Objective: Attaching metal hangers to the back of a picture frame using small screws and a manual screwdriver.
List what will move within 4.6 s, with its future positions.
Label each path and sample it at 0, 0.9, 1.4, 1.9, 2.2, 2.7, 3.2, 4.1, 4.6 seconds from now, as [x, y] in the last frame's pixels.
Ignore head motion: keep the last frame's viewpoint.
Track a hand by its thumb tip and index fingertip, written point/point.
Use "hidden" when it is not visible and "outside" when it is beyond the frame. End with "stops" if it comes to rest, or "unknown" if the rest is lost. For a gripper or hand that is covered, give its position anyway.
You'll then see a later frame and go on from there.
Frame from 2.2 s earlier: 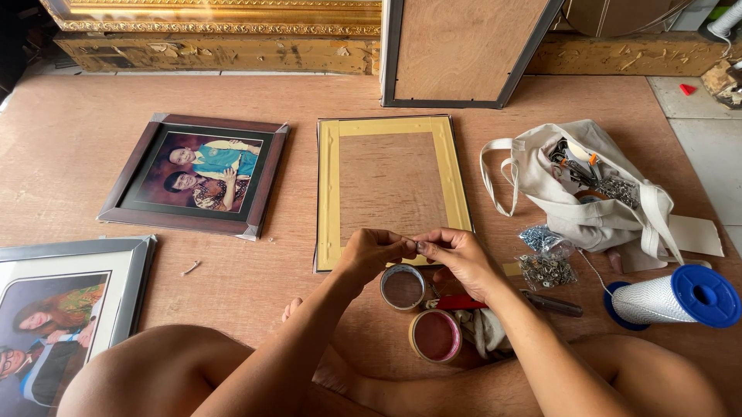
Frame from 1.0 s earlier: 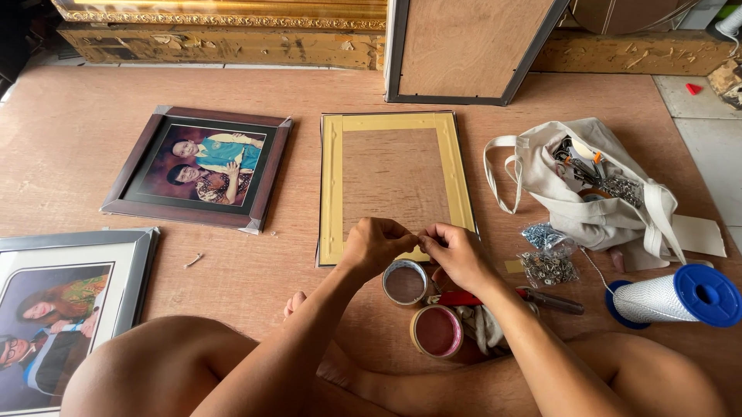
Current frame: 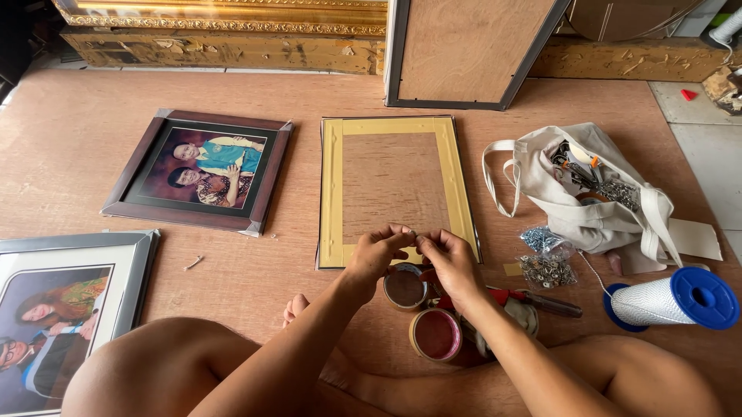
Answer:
screwdriver with red and clear handle: [538, 301] [538, 301] [538, 301] [538, 301] [538, 301] [538, 301] [538, 301] [538, 301] [526, 282]
small metal hanger: [415, 236] [430, 252] [537, 265] [540, 258] [494, 236] [488, 237] [484, 235] [455, 221] [457, 217]
small screw: hidden hidden hidden hidden [525, 238] [494, 236] [486, 234] [456, 220] hidden
left hand: [416, 235]/[412, 238] [433, 263]/[434, 253] [535, 276]/[534, 267] [542, 268]/[539, 263] [498, 239]/[493, 234] [496, 240]/[490, 240] [489, 243]/[488, 240] [456, 225]/[449, 220] [460, 216]/[456, 212]
right hand: [418, 238]/[416, 245] [561, 240]/[553, 240] [568, 245]/[552, 246] [569, 245]/[568, 249] [529, 236]/[528, 239] [501, 240]/[492, 236] [494, 234]/[487, 230] [485, 256]/[481, 251] [530, 299]/[524, 287]

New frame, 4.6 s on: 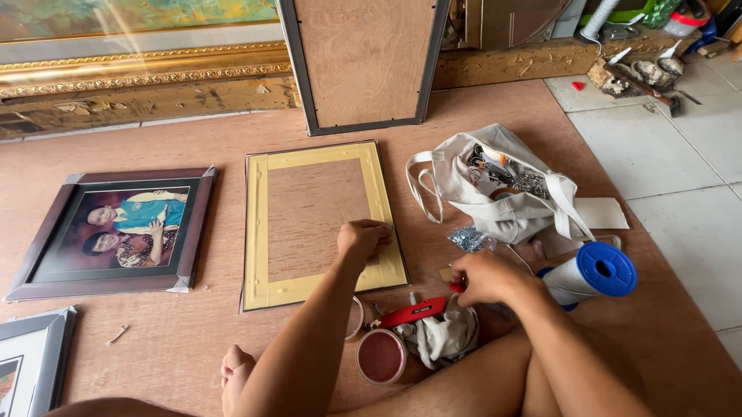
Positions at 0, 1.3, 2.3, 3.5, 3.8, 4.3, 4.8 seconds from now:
screwdriver with red and clear handle: [459, 284] [410, 194] [381, 254] [385, 233] [394, 227] [379, 213] [414, 184]
small metal hanger: [387, 233] hidden hidden [360, 230] [368, 225] [363, 223] [385, 231]
left hand: [389, 232]/[387, 228] [387, 231]/[384, 229] [386, 246]/[365, 238] [360, 234]/[363, 230] [367, 231]/[371, 227] [362, 226]/[368, 227] [384, 232]/[382, 232]
right hand: [464, 300]/[459, 290] [417, 197]/[414, 186] [474, 204]/[463, 221] [399, 229]/[376, 213] [422, 207]/[427, 206] [369, 247]/[371, 233] [430, 197]/[431, 185]

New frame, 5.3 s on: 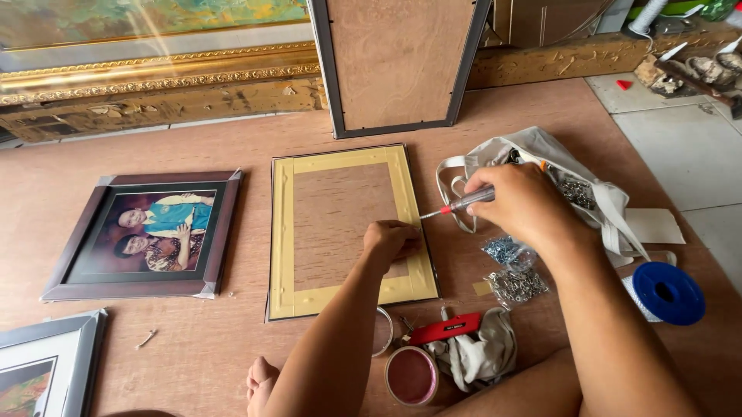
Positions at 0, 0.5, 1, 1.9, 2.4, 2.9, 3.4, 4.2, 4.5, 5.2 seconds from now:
screwdriver with red and clear handle: [456, 206] [454, 210] [452, 212] [449, 213] [437, 215] stops
left hand: [417, 234]/[415, 231] [417, 233]/[415, 233] [419, 234]/[416, 233] [418, 235]/[415, 232] [420, 236]/[417, 231] [420, 237]/[416, 232] [434, 249]/[421, 236] [423, 241]/[417, 236] stops
right hand: [476, 212]/[470, 202] [470, 210]/[463, 198] [471, 212]/[462, 200] [464, 209]/[451, 201] [448, 213]/[432, 206] [448, 212]/[438, 209] [441, 211]/[431, 210] [426, 210]/[437, 214] [426, 196]/[454, 193] [440, 212]/[426, 187]

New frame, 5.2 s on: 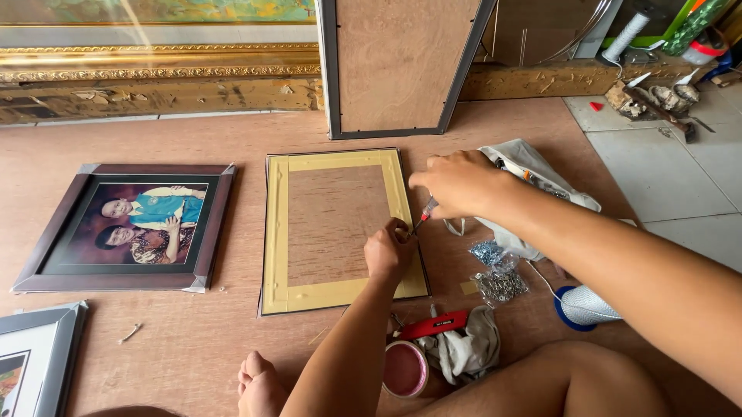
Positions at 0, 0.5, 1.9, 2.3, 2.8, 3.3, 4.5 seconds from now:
right hand: [433, 210]/[419, 186] [421, 203]/[444, 197] [430, 198]/[436, 211] [430, 206]/[426, 218] [447, 205]/[431, 212] [448, 203]/[431, 207] [444, 210]/[437, 208]

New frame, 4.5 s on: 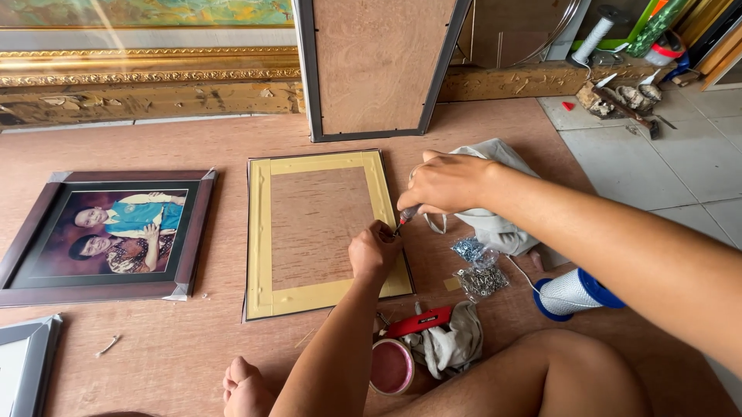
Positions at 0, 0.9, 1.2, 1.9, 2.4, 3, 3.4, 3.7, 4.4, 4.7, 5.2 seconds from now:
right hand: [425, 208]/[418, 207] [398, 194]/[417, 201] [415, 198]/[408, 204] [421, 209]/[412, 213] [426, 201]/[401, 198] [406, 204]/[405, 189] [401, 207]/[401, 211] [390, 213]/[408, 216] [405, 207]/[415, 214] [417, 213]/[408, 217] [407, 209]/[390, 183]

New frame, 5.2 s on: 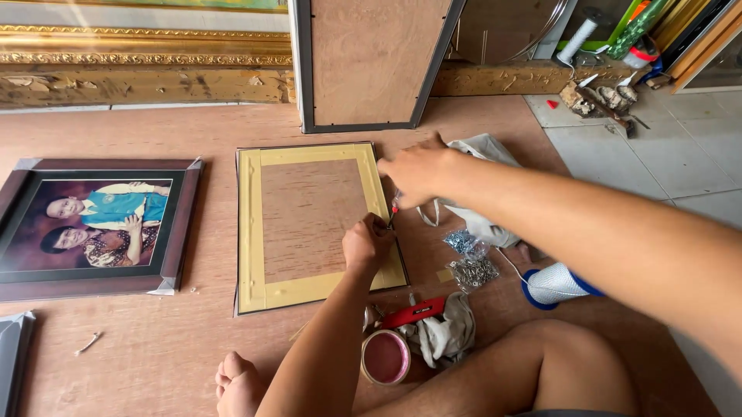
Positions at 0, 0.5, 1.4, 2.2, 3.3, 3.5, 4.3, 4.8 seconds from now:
screwdriver with red and clear handle: [395, 207] [388, 205] [399, 207] [392, 211] [394, 207] [400, 205] [394, 202] [432, 230]
left hand: [394, 236]/[384, 230] [392, 235]/[384, 232] [387, 236]/[382, 230] [397, 241]/[384, 230] [403, 240]/[384, 232] [404, 243]/[385, 235] [403, 238]/[384, 233] [402, 259]/[381, 228]
right hand: [402, 204]/[383, 177] [382, 188]/[387, 188] [403, 192]/[415, 195] [390, 210]/[389, 182] [405, 200]/[395, 206] [404, 193]/[401, 198] [394, 194]/[396, 199] [449, 217]/[449, 230]

